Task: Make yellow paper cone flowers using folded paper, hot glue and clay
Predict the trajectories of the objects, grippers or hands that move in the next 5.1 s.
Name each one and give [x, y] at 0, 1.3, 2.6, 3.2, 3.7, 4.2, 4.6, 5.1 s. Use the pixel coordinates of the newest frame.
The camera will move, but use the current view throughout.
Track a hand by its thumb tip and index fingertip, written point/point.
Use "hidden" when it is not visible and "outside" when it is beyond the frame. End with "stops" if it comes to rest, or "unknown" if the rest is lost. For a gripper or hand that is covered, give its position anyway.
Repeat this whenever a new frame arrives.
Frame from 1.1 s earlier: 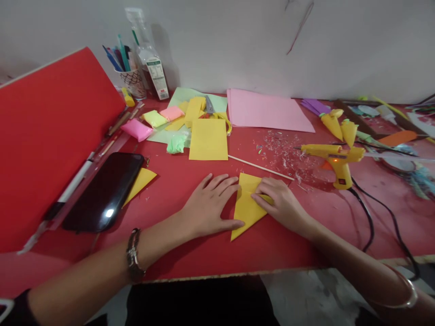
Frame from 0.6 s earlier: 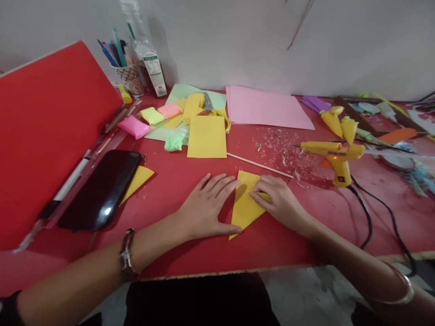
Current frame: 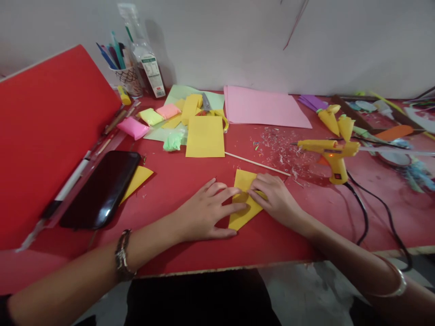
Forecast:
folded yellow paper: [245, 197] [250, 198] [251, 196] [253, 196] [220, 217] [223, 205] [222, 199] [221, 197]
left hand: [236, 234]/[244, 207] [228, 238]/[244, 208] [225, 243]/[243, 201] [238, 214]/[236, 197] [213, 210]/[220, 212] [209, 220]/[215, 215] [213, 215]/[200, 219] [207, 209]/[207, 198]
right hand: [247, 189]/[253, 198] [253, 243]/[234, 237] [273, 203]/[273, 184] [272, 196]/[261, 202] [252, 216]/[240, 219] [239, 215]/[229, 216] [229, 208]/[235, 211] [228, 203]/[238, 208]

